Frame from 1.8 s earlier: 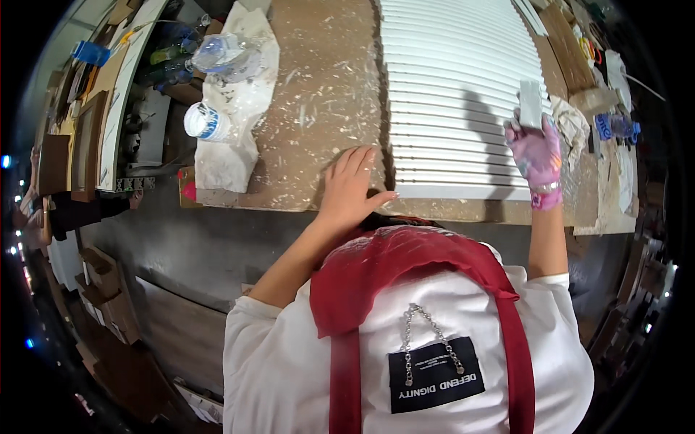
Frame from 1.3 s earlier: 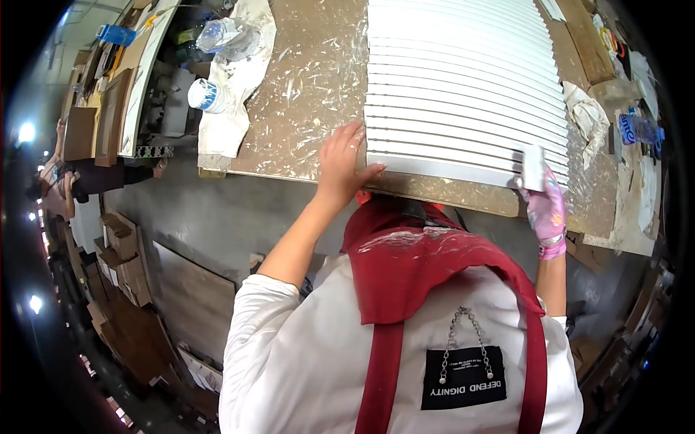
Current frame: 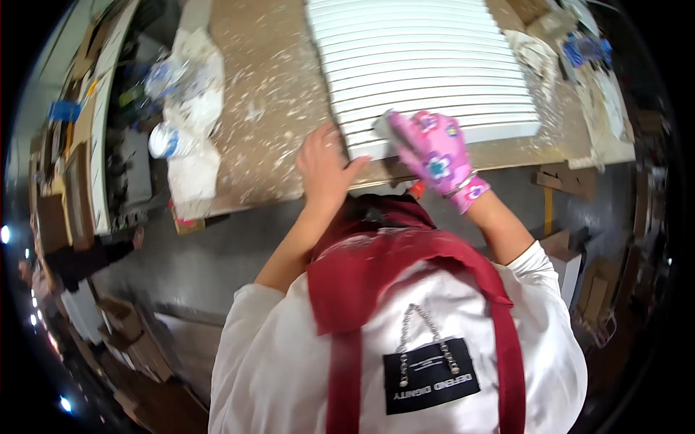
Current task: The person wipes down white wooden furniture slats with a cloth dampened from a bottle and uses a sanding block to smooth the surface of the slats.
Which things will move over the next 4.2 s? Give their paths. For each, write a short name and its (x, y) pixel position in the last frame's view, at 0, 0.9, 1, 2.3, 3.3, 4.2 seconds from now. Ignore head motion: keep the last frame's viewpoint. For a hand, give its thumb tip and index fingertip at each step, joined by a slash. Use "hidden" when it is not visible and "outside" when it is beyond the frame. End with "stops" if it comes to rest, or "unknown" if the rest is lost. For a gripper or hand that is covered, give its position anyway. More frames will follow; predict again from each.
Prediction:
grey sanding block: (389, 131) (345, 105) (333, 105) (537, 114) (362, 95) (362, 68)
left hand: (358, 161)/(335, 133) (350, 165)/(325, 127) (349, 166)/(323, 128) (331, 169)/(306, 129) (343, 168)/(315, 127) (356, 167)/(325, 123)
right hand: (411, 146)/(405, 114) (383, 110)/(381, 92) (368, 109)/(367, 94) (540, 123)/(549, 112) (390, 97)/(389, 92) (389, 80)/(378, 63)

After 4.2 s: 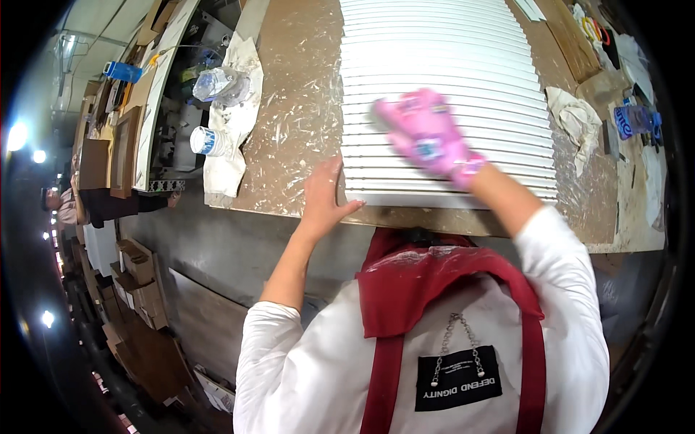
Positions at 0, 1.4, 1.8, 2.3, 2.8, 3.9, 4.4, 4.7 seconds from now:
grey sanding block: (379, 115) (363, 89) (347, 84) (438, 80) (551, 115) (525, 131) (397, 83) (388, 69)
left hand: (361, 202)/(341, 157) (372, 207)/(351, 160) (369, 208)/(348, 161) (362, 211)/(341, 164) (358, 210)/(339, 163) (342, 198)/(334, 156) (334, 53)/(324, 41) (336, 57)/(329, 45)
right hand: (403, 131)/(396, 111) (384, 96)/(382, 82) (374, 94)/(361, 76) (449, 96)/(447, 79) (545, 122)/(552, 106) (514, 140)/(518, 124) (406, 104)/(394, 79) (392, 84)/(386, 67)

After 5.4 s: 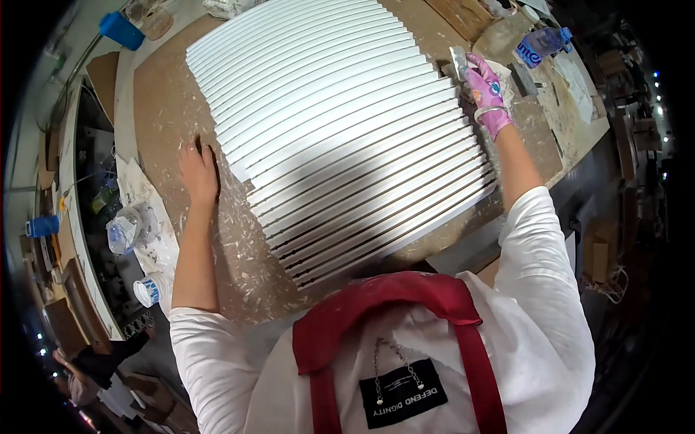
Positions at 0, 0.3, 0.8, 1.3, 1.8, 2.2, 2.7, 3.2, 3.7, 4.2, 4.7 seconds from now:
grey sanding block: (459, 64) (447, 67) (261, 124) (243, 144) (239, 153) (236, 160) (214, 135) (297, 96) (256, 138) (461, 64) (441, 64)
left hand: (206, 148)/(196, 135) (210, 145)/(197, 134) (212, 145)/(201, 134) (211, 147)/(200, 135) (209, 147)/(199, 134) (218, 148)/(201, 136) (220, 149)/(202, 137) (214, 157)/(203, 147) (223, 153)/(210, 136) (239, 156)/(224, 136) (234, 155)/(222, 135)
right hand: (464, 68)/(466, 56) (450, 67)/(448, 58) (268, 136)/(260, 130) (265, 148)/(260, 142) (459, 54)/(460, 44) (263, 156)/(243, 142) (240, 141)/(223, 129) (312, 119)/(303, 93) (277, 144)/(265, 129) (460, 65)/(462, 51) (450, 73)/(449, 55)

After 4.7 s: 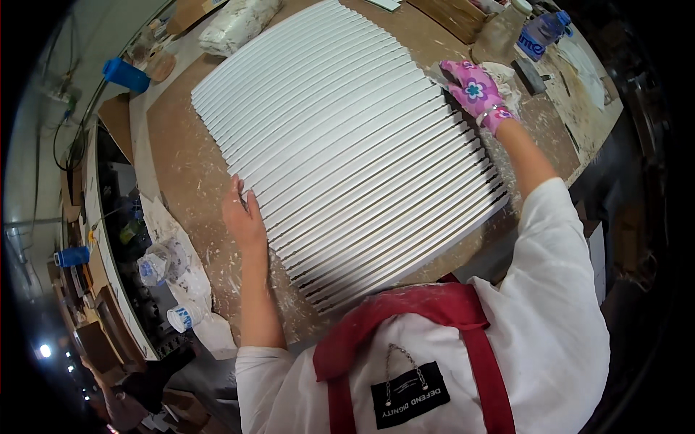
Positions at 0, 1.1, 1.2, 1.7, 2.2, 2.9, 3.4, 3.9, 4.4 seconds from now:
grey sanding block: (440, 75) (434, 63) (408, 57) (437, 68) (296, 123) (232, 193) (234, 147) (246, 203) (324, 128)
left hand: (249, 194)/(235, 177) (247, 195)/(238, 178) (247, 196)/(238, 179) (246, 196)/(239, 179) (214, 184)/(202, 174) (221, 175)/(209, 168) (223, 174)/(210, 167) (221, 179)/(208, 173) (217, 170)/(201, 160)
right hand: (450, 83)/(447, 64) (439, 71)/(435, 52) (416, 73)/(412, 55) (449, 75)/(442, 56) (315, 129)/(305, 109) (245, 176)/(231, 174) (255, 143)/(240, 133) (269, 182)/(254, 176) (348, 129)/(336, 122)

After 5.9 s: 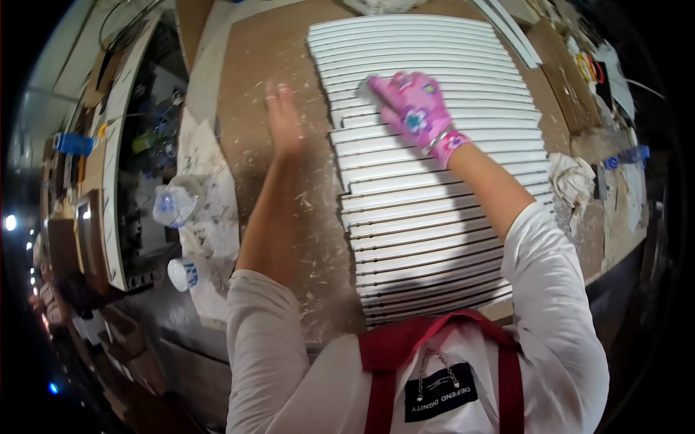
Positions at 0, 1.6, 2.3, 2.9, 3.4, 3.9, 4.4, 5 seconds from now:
grey sanding block: (368, 90) (537, 79) (476, 90) (429, 82) (382, 77) (539, 76) (527, 63) (500, 54)
left hand: (280, 93)/(272, 86) (340, 74)/(337, 69) unknown
right hand: (379, 113)/(370, 86) (538, 91)/(537, 80) (498, 98)/(492, 85) (451, 88)/(447, 71) (402, 93)/(392, 80) (531, 76)/(534, 68) (527, 70)/(527, 55) (498, 56)/(499, 47)

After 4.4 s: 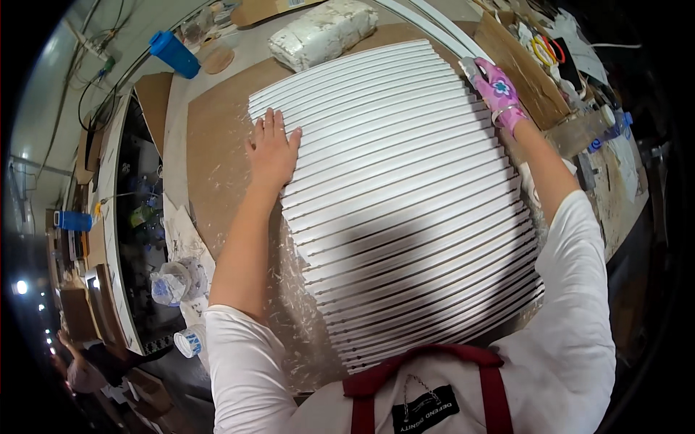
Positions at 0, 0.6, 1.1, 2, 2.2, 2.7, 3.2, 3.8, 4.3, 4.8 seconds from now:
grey sanding block: (469, 69) (438, 70) (443, 63) (373, 42) (423, 30) (382, 70) (292, 84) (465, 64) (365, 91) (341, 54)
left hand: (298, 130)/(277, 112) (343, 79)/(332, 62) (299, 105)/(284, 87) (276, 98)/(257, 89) (278, 97)/(259, 88) (273, 100)/(256, 91) (275, 97)/(257, 88) (277, 96)/(258, 88) (368, 103)/(367, 79) (339, 64)/(337, 54)
right hand: (471, 77)/(468, 60) (435, 74)/(436, 62) (434, 73)/(431, 64) (380, 48)/(373, 44) (421, 35)/(422, 32) (413, 65)/(408, 58) (309, 72)/(308, 69) (468, 74)/(466, 57) (374, 101)/(357, 56) (380, 61)/(385, 41)

